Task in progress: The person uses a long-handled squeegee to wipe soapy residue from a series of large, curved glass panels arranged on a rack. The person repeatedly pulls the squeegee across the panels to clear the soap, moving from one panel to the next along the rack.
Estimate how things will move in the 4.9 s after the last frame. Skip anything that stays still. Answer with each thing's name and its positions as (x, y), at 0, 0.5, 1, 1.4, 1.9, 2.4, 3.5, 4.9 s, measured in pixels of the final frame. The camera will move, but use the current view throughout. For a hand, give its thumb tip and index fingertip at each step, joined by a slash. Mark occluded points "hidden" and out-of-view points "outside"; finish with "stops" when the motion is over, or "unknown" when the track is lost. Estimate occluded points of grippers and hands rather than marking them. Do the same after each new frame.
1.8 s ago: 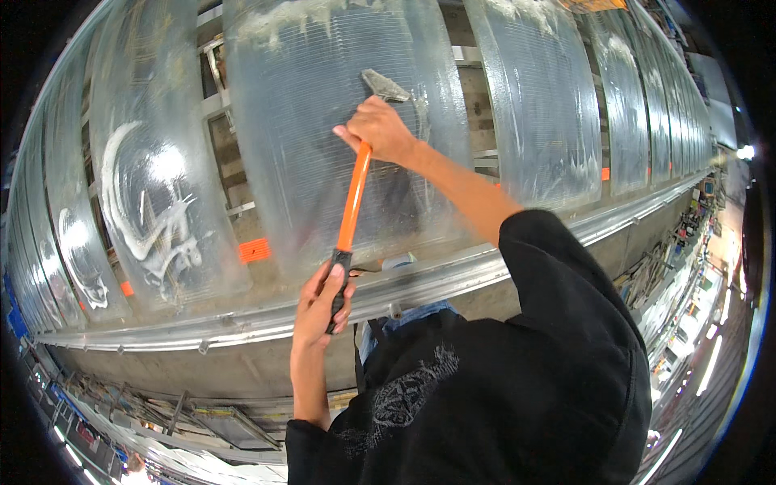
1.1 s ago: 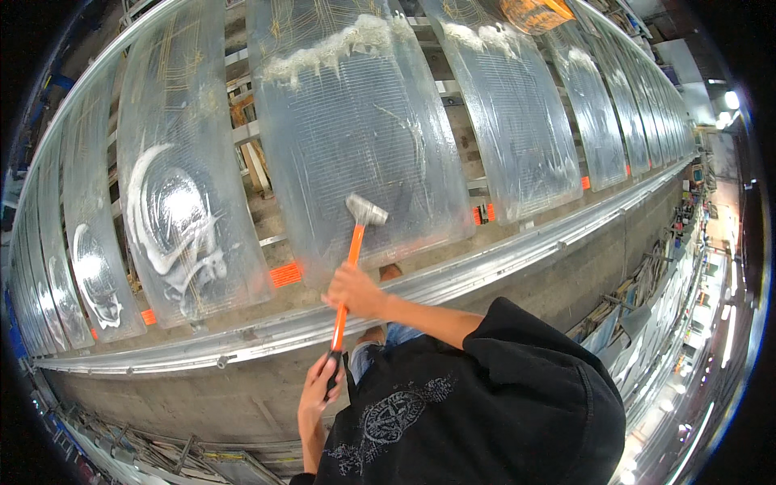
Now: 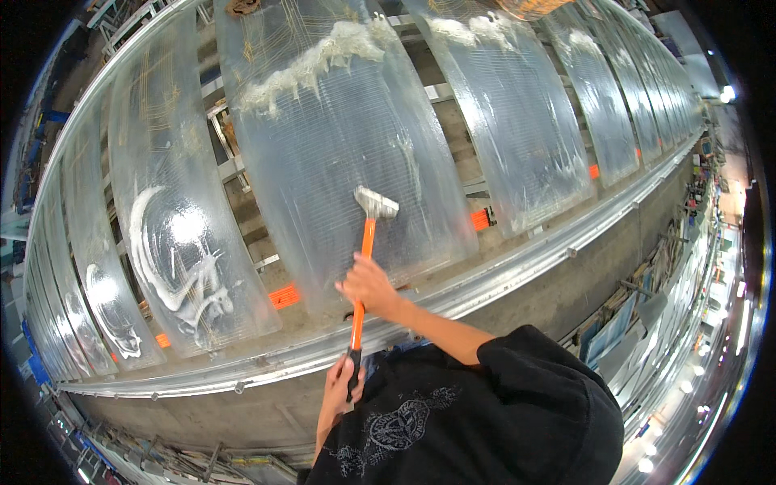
orange long-handled squeegee scraper: (361, 293) (352, 175) (377, 281) (345, 120) (313, 333) (194, 394) (151, 340) (183, 392)
left hand: (349, 358)/(360, 351) (341, 225)/(358, 223) (367, 342)/(380, 334) (330, 160)/(342, 166) (320, 386)/(326, 376) (239, 422)/(236, 406) (172, 396)/(175, 383) (191, 414)/(195, 408)
right hand: (339, 282)/(354, 288) (327, 149)/(347, 156) (354, 261)/(369, 268) (326, 96)/(337, 95) (300, 305)/(306, 305) (253, 284)/(245, 259) (162, 302)/(155, 276) (185, 355)/(165, 346)

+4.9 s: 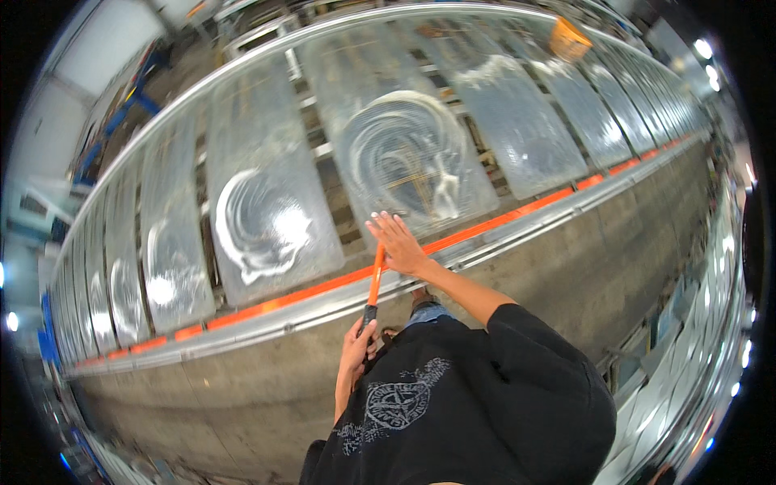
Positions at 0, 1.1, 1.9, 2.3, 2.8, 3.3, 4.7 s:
orange long-handled squeegee scraper: (375, 289) (340, 160) (363, 226) (354, 215) (382, 258) (376, 215) (404, 293)
left hand: (374, 322)/(376, 320) (338, 182)/(346, 190) (359, 269)/(367, 273) (350, 250)/(358, 255) (373, 307)/(380, 312) (368, 255)/(375, 262) (390, 350)/(393, 345)
right hand: (385, 249)/(371, 228) (323, 151)/(336, 153) (344, 213)/(361, 216) (336, 199)/(351, 203) (363, 249)/(380, 253) (361, 202)/(378, 206) (385, 283)/(398, 287)

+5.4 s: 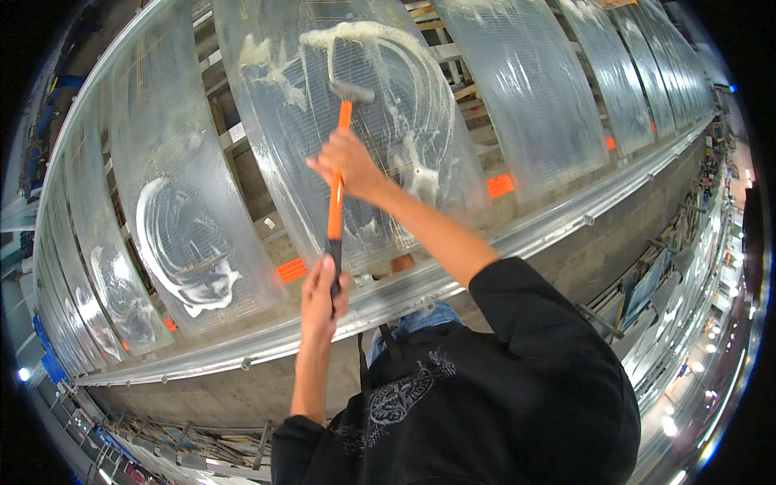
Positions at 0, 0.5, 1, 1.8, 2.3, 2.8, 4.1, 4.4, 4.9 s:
orange long-handled squeegee scraper: (337, 194) (371, 315) (332, 171) (346, 304) (361, 259) (362, 254) (329, 144) (363, 289) (377, 264)
left hand: (328, 259)/(338, 265) (364, 386)/(369, 375) (322, 230)/(334, 237) (319, 363)/(325, 360) (353, 317)/(363, 316) (356, 317)/(365, 312) (321, 198)/(337, 207) (351, 352)/(360, 348) (367, 328)/(376, 328)
right hand: (310, 164)/(336, 170) (346, 313)/(364, 315) (307, 136)/(335, 141) (341, 305)/(336, 300) (336, 230)/(356, 234) (335, 233)/(356, 236) (300, 116)/(325, 118) (346, 276)/(357, 274) (358, 245)/(372, 248)

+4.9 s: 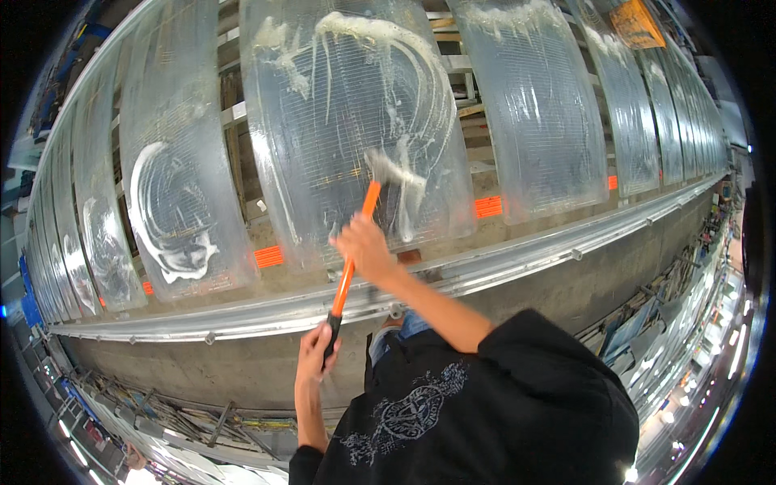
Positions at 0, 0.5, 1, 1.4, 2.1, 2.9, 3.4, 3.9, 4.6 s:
orange long-handled squeegee scraper: (350, 264) (366, 204) (388, 295) (371, 123) (432, 314) (425, 224) (418, 266) (399, 120) (367, 273)
left hand: (330, 326)/(340, 327) (355, 265)/(366, 271) (384, 360)/(389, 349) (369, 170)/(382, 181) (427, 371)/(429, 359) (428, 288)/(434, 282) (422, 336)/(426, 324) (397, 171)/(408, 174) (369, 342)/(375, 329)
right hand: (334, 242)/(347, 248) (345, 165)/(370, 173) (364, 281)/(384, 282) (341, 96)/(366, 99) (413, 291)/(425, 294) (400, 199)/(417, 200) (391, 251)/(412, 254) (368, 92)/(391, 96) (347, 261)/(362, 262)

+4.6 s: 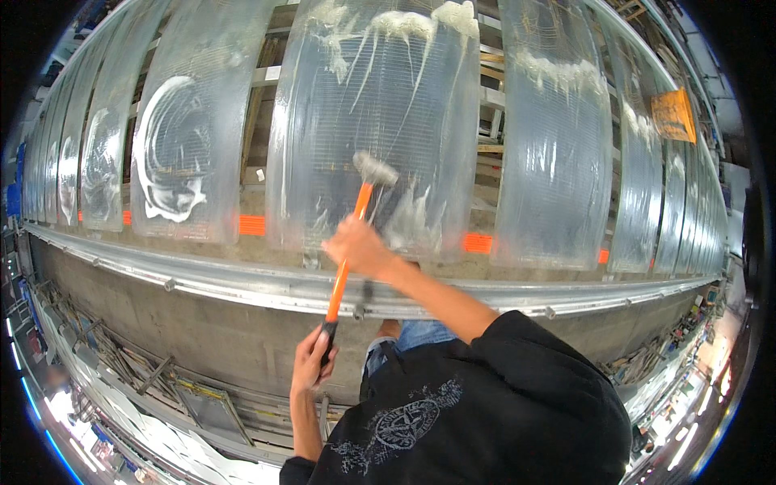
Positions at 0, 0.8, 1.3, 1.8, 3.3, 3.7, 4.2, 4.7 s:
orange long-handled squeegee scraper: (344, 267) (293, 325) (410, 193) (285, 321) (385, 200) (275, 315) (353, 262) (291, 292)
left hand: (325, 335)/(334, 324) (275, 383)/(279, 371) (381, 258)/(381, 243) (272, 377)/(274, 362) (365, 269)/(364, 255) (267, 377)/(271, 363) (327, 334)/(331, 317) (279, 354)/(284, 343)
right hand: (328, 249)/(343, 254) (292, 324)/(305, 317) (390, 169)/(410, 179) (276, 307)/(293, 306) (369, 174)/(380, 179) (271, 298)/(278, 301) (337, 246)/(344, 248) (285, 274)/(292, 275)

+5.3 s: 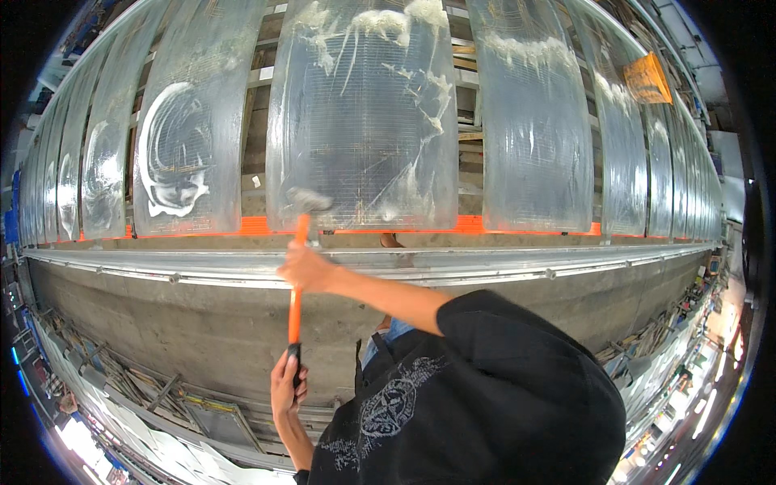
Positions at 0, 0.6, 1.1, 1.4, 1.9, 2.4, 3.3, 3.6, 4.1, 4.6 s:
orange long-handled squeegee scraper: (297, 297) (355, 241) (285, 303) (377, 240) (298, 302) (377, 95) (370, 200) (385, 88) (282, 272) (150, 316)
left hand: (294, 355)/(299, 344) (337, 307)/(340, 292) (287, 360)/(291, 350) (350, 304)/(351, 289) (297, 363)/(300, 351) (373, 127)/(381, 132) (369, 265)/(371, 260) (381, 115)/(386, 123) (301, 334)/(309, 328) (202, 350)/(204, 350)
right hand: (289, 277)/(297, 278) (342, 221)/(348, 222) (279, 287)/(285, 287) (363, 217)/(368, 220) (293, 289)/(297, 288) (363, 75)/(376, 77) (354, 166)/(371, 176) (371, 63)/(382, 66) (282, 234)/(269, 215) (263, 171)/(268, 141)

